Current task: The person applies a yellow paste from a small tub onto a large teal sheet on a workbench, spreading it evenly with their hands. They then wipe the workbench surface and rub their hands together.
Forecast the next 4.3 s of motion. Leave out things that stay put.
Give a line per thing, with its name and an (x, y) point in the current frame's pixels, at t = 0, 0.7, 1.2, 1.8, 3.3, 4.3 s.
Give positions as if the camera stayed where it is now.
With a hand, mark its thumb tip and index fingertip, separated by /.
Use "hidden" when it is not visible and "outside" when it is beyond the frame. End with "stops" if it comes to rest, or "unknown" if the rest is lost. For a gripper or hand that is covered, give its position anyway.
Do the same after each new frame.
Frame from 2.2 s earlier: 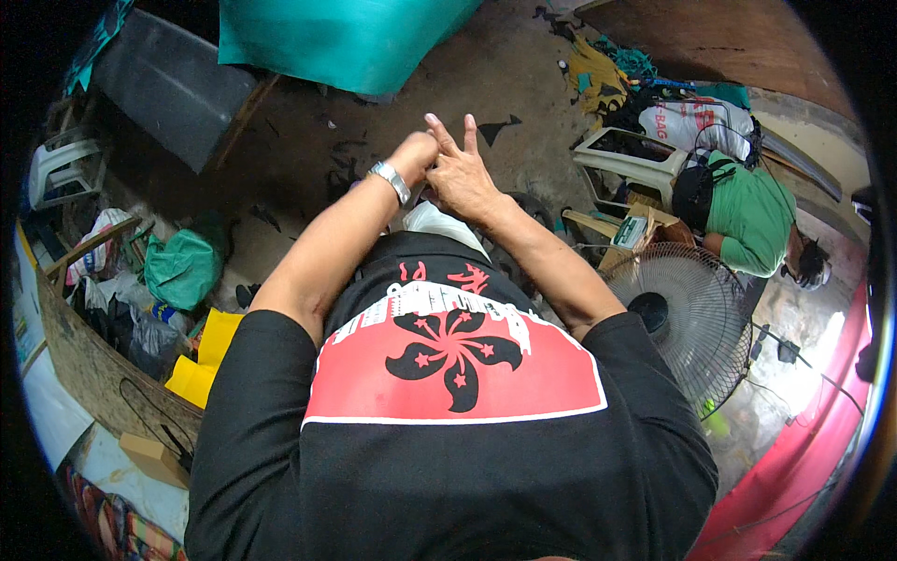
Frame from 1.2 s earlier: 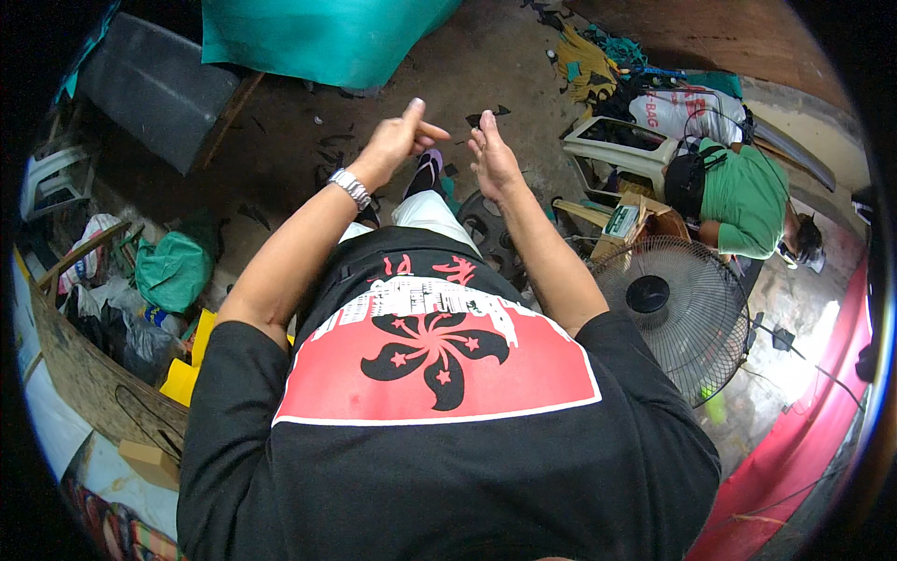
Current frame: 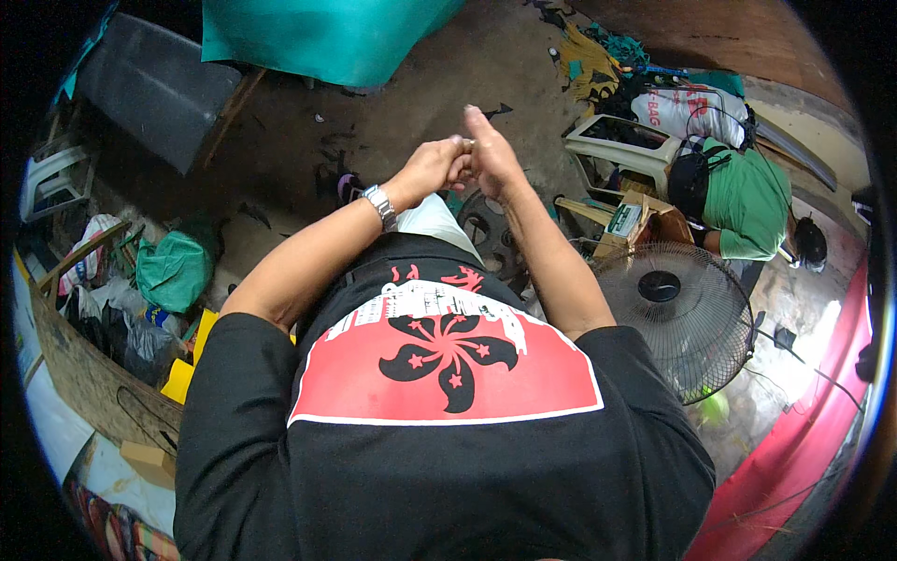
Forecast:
left hand: (456, 141)/(468, 157) (463, 195)/(481, 176) (463, 134)/(466, 154) (464, 114)/(474, 130) (453, 105)/(456, 116) (448, 119)/(425, 109)
right hand: (467, 114)/(464, 118) (447, 125)/(442, 114) (507, 116)/(470, 114) (527, 113)/(496, 104) (565, 130)/(523, 93) (468, 135)/(463, 101)

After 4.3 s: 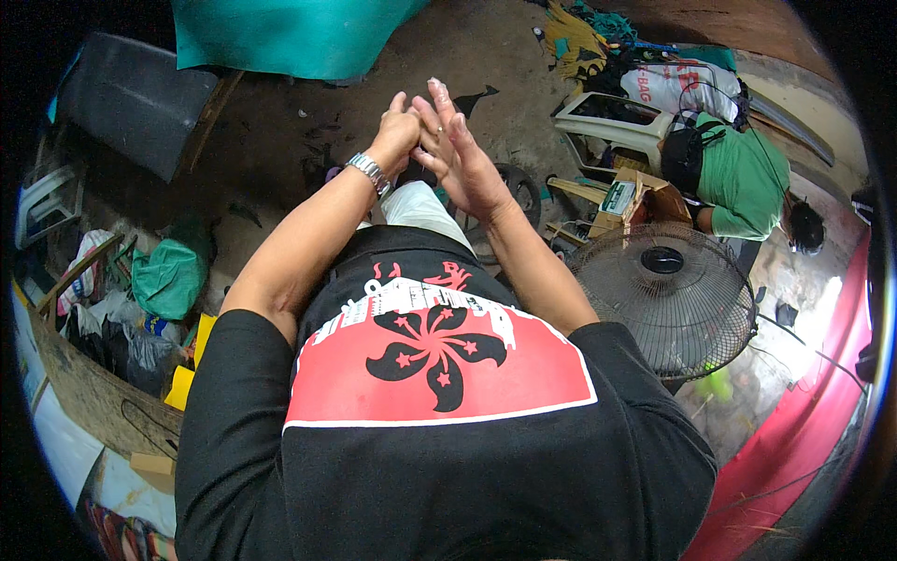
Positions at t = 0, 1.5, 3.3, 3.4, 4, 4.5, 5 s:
left hand: (427, 105)/(404, 96) (438, 116)/(452, 129) (416, 172)/(422, 175) (429, 183)/(425, 179) (436, 166)/(443, 167) (404, 162)/(404, 158) (410, 181)/(420, 174)
right hand: (444, 119)/(440, 85) (418, 162)/(426, 111) (426, 205)/(392, 194) (424, 209)/(388, 193) (410, 229)/(368, 210) (415, 231)/(375, 210) (419, 220)/(401, 201)

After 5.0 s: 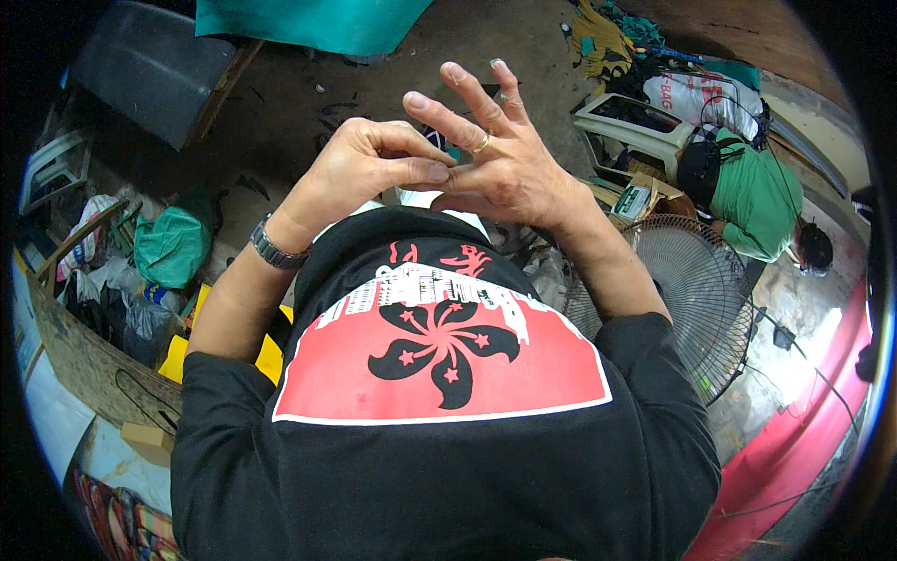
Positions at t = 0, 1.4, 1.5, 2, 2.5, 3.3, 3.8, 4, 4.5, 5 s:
left hand: (437, 168)/(447, 161) (378, 121)/(394, 131) (364, 107)/(381, 125) (419, 165)/(442, 145) (416, 109)/(414, 126) (408, 122)/(428, 127) (384, 114)/(391, 128) (401, 144)/(416, 133) (372, 95)/(380, 91) (418, 139)/(423, 135)
right hand: (441, 208)/(426, 188) (432, 191)/(415, 135) (454, 153)/(457, 91) (450, 123)/(467, 81) (511, 85)/(447, 78) (496, 64)/(451, 49) (526, 72)/(453, 54) (515, 70)/(446, 56) (520, 70)/(431, 56) (470, 90)/(408, 68)

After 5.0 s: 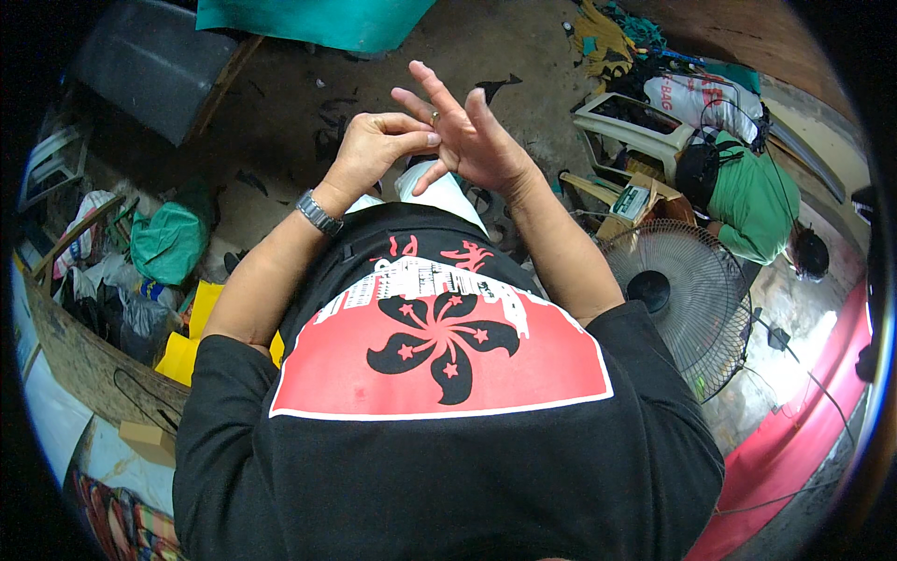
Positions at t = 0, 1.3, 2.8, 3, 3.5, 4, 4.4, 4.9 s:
left hand: (426, 139)/(430, 134) (374, 158)/(388, 151) (477, 203)/(507, 175) (495, 148)/(506, 93) (446, 77)/(462, 77) (465, 87)/(468, 82) (465, 80)/(467, 85) (426, 118)/(419, 131)
right hand: (485, 93)/(418, 67) (416, 165)/(373, 162) (423, 89)/(382, 101) (472, 88)/(426, 90) (455, 82)/(445, 87) (467, 73)/(510, 61) (484, 66)/(445, 78) (540, 71)/(469, 61)

